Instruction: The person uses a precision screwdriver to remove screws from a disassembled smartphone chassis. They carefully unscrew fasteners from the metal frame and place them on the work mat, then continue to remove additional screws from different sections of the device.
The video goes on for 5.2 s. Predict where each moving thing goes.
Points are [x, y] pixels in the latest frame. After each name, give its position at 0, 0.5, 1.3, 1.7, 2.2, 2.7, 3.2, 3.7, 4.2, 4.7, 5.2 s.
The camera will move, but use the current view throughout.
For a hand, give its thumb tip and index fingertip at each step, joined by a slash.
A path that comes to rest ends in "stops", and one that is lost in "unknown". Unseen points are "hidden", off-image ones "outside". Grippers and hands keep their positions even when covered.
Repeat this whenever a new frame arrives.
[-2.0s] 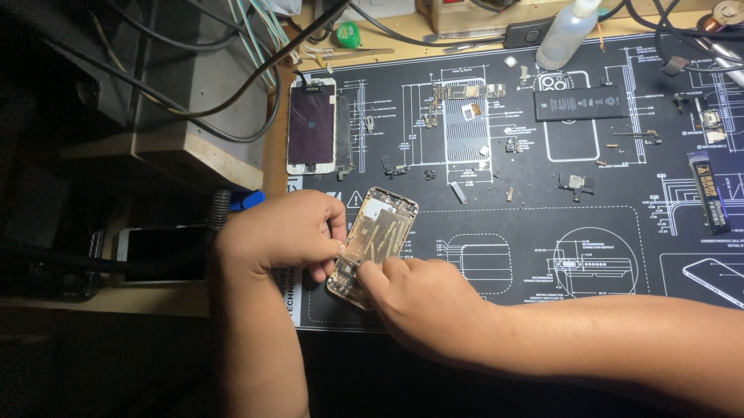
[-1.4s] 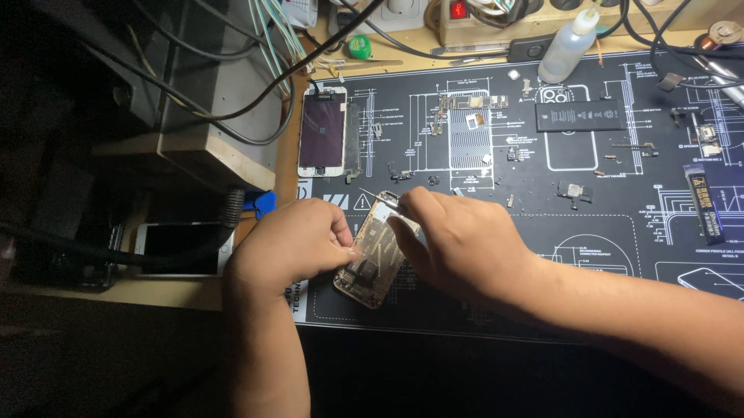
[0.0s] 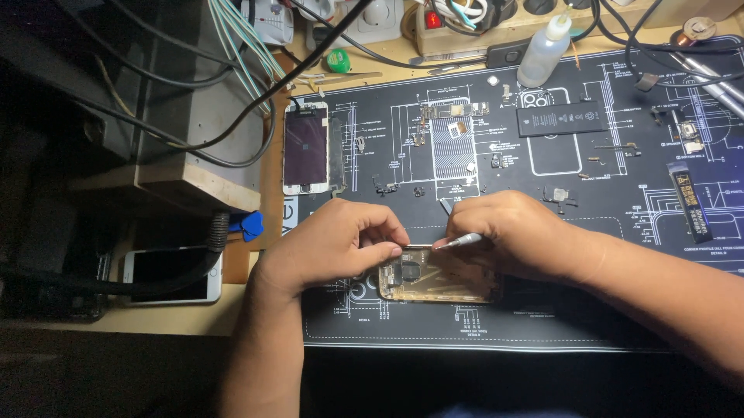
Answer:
gold smartphone chassis: [439, 274] [437, 289] [447, 304] [449, 297] [450, 296] [439, 284] [440, 280] [443, 289] [444, 293] [447, 303] [439, 296]
silver precision screwdriver: [463, 240] [458, 256] [461, 227] [480, 218] [476, 216] [485, 230] [485, 246] [474, 243] [471, 241] [469, 235] [462, 251]
left hand: [398, 250]/[405, 247] [400, 252]/[407, 253] [407, 259]/[412, 265] [403, 253]/[411, 256] [403, 255]/[407, 260] [403, 261]/[408, 252] [404, 266]/[404, 257] [405, 257]/[407, 257] [402, 260]/[413, 258] [402, 260]/[414, 265] [395, 259]/[408, 261]
right hand: [449, 247]/[465, 252] [448, 259]/[468, 261] [436, 268]/[483, 267] [439, 259]/[499, 256] [435, 256]/[498, 251] [435, 258]/[498, 261] [436, 266]/[499, 272] [439, 255]/[491, 266] [439, 255]/[488, 263] [435, 262]/[489, 270] [438, 261]/[484, 271]

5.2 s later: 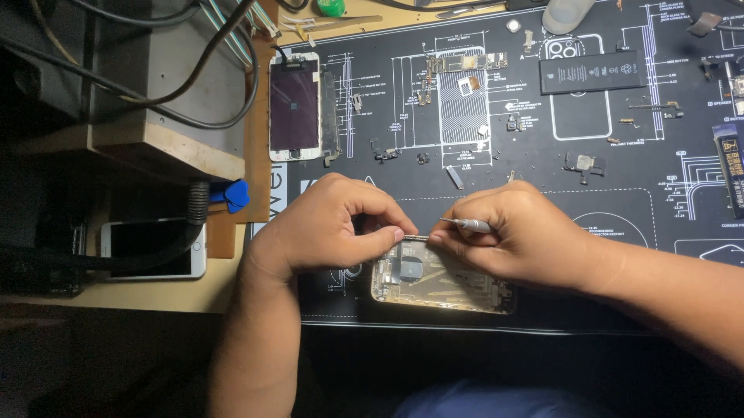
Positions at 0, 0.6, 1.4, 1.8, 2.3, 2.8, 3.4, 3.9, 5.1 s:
gold smartphone chassis: [443, 276] [429, 268] [422, 264] [422, 263] [420, 262] [407, 251] [400, 252] [398, 253] [394, 249]
silver precision screwdriver: [471, 225] [462, 258] [463, 244] [459, 243] [455, 243] [467, 235] [451, 216] [413, 253] [388, 265]
left hand: [395, 234]/[409, 237] [385, 239]/[394, 242] [390, 236]/[399, 238] [389, 234]/[389, 236] [385, 233]/[385, 235] [358, 229]/[375, 229] [359, 241]/[365, 233] [361, 248]/[357, 241] [349, 246]/[358, 252]
right hand: [443, 236]/[495, 249] [431, 242]/[440, 240] [451, 241]/[456, 244] [458, 250]/[445, 242] [457, 247]/[444, 239] [439, 224]/[467, 231] [477, 231]/[466, 218] [438, 269]/[434, 254] [426, 295]/[392, 254]

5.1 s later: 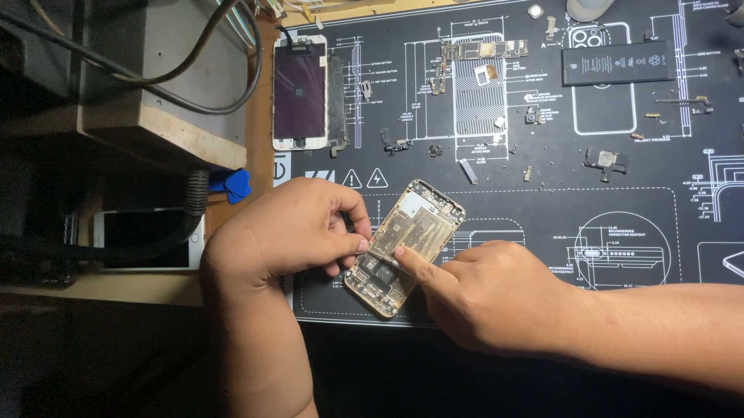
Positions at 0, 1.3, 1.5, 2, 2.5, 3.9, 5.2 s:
gold smartphone chassis: [403, 247] [404, 247] [405, 245] [405, 245] [404, 245] [396, 256] [407, 264]
silver precision screwdriver: [395, 264] [386, 278] [384, 277] [387, 277] [385, 277] [405, 218] [407, 209]
left hand: [356, 244]/[365, 250] [363, 246]/[365, 250] [370, 249]/[366, 249] [368, 250]/[367, 250] [366, 248]/[367, 248] [346, 245]/[349, 252] [356, 242]/[352, 251]
right hand: [434, 295]/[400, 252] [425, 308]/[397, 277] [424, 307]/[394, 274] [426, 307]/[399, 275] [434, 297]/[399, 274] [456, 236]/[423, 213] [455, 226]/[422, 202]

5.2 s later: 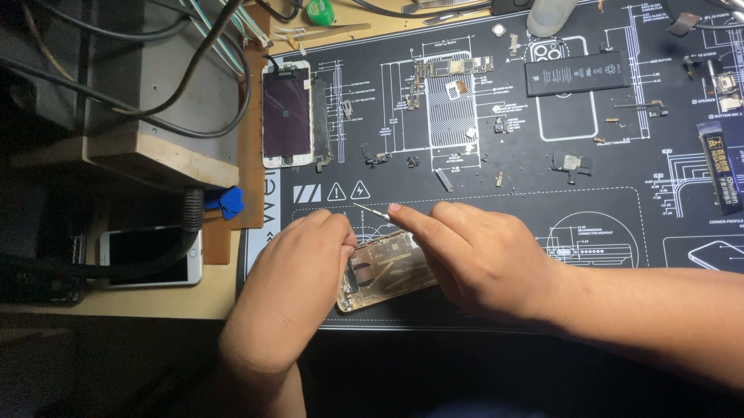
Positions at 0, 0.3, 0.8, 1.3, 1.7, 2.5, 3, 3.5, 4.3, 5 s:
gold smartphone chassis: [393, 269] [397, 268] [396, 266] [397, 260] [401, 243] [442, 231] [440, 252] [439, 250] [443, 252] [446, 249]
silver precision screwdriver: [385, 216] [387, 215] [405, 217] [416, 230] [436, 211] [646, 84] [622, 104] [580, 134] [494, 187] [511, 178]
left hand: [343, 250]/[340, 259] [353, 243]/[342, 252] [356, 233]/[348, 242] [356, 227]/[351, 234] [382, 205]/[384, 204] [417, 212]/[450, 205] [419, 235]/[438, 222] [416, 225]/[414, 226] [458, 212]/[458, 209] [448, 219]/[435, 217]
right hand: [431, 231]/[398, 209] [434, 233]/[398, 209] [410, 237]/[415, 214] [445, 211]/[445, 218] [432, 222]/[461, 231] [617, 105]/[598, 136] [604, 149]/[611, 157] [557, 169]/[550, 179] [478, 210]/[479, 218] [494, 204]/[494, 211]

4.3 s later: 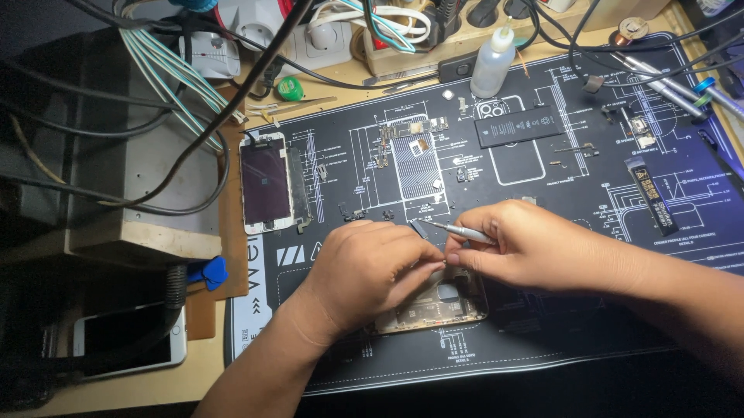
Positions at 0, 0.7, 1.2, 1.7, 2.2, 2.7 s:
silver precision screwdriver: [466, 232] [480, 222] [453, 250] [446, 248] [453, 244] [454, 247]
left hand: [436, 260]/[436, 258] [428, 267]/[416, 266] [429, 261]/[409, 273] [424, 265]/[427, 265] stops
right hand: [454, 255]/[457, 262] [468, 247]/[469, 253] [444, 268]/[474, 273] [445, 263]/[476, 268] [450, 260]/[486, 266] [458, 264]/[485, 266]

